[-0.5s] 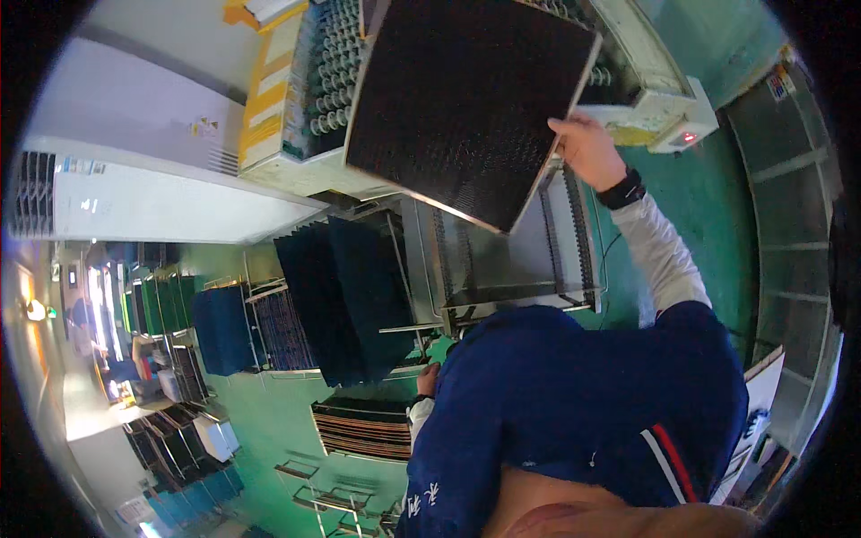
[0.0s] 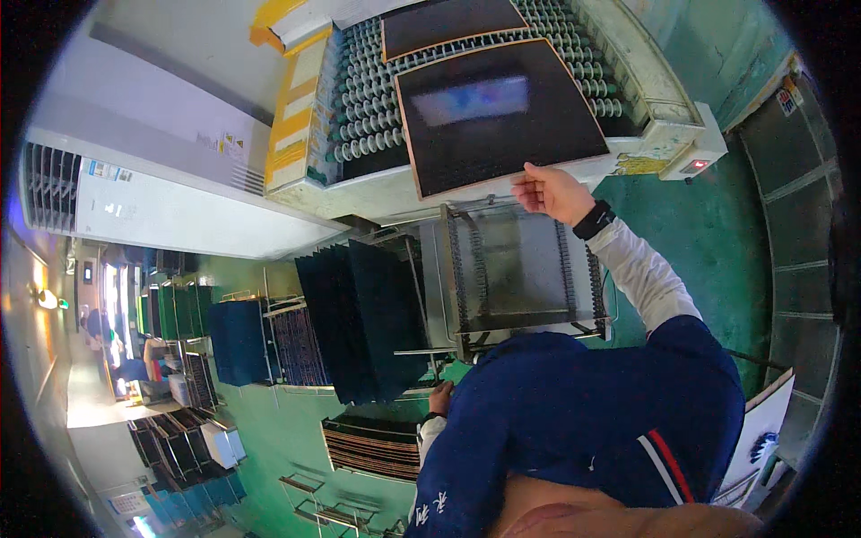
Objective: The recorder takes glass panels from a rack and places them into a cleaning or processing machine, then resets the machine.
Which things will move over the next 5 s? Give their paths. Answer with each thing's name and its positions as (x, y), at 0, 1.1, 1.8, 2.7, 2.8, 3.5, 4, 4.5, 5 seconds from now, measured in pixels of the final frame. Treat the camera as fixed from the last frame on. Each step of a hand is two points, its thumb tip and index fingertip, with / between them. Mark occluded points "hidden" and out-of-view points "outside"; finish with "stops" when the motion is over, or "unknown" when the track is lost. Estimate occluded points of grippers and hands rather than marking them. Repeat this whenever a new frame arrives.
dark copper-edged panel: (498, 118) (472, 35) stops
dark copper-edged panel: hidden hidden hidden (479, 188) (473, 193) (504, 193) (486, 173) (489, 149) (493, 132)
right hand: (532, 165)/(519, 181) (491, 227)/(495, 237) (529, 325)/(532, 321) (586, 206)/(580, 202) (572, 237)/(565, 230) (548, 251)/(545, 255) (524, 229)/(513, 250) (523, 204)/(514, 223) (521, 184)/(511, 201)

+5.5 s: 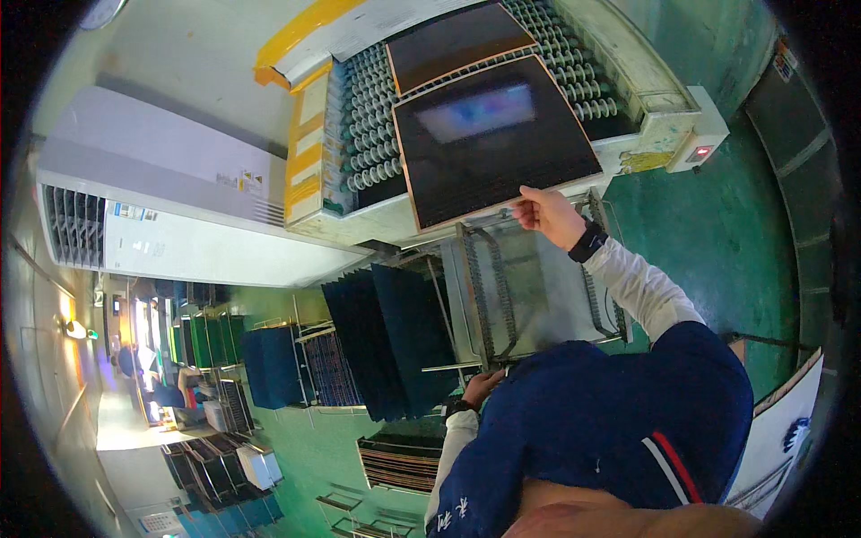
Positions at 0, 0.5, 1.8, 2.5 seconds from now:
dark copper-edged panel: (492, 140) (488, 132) (454, 129) (454, 129)
slotted metal panel rack: (541, 282) (541, 282) (534, 291) (533, 298)
left hand: (501, 371)/(502, 373) (541, 366)/(534, 373) (551, 367)/(551, 377) (559, 364)/(570, 367)
right hand: (526, 187)/(518, 205) (522, 177)/(515, 196) (503, 222)/(516, 222) (516, 214)/(513, 212)

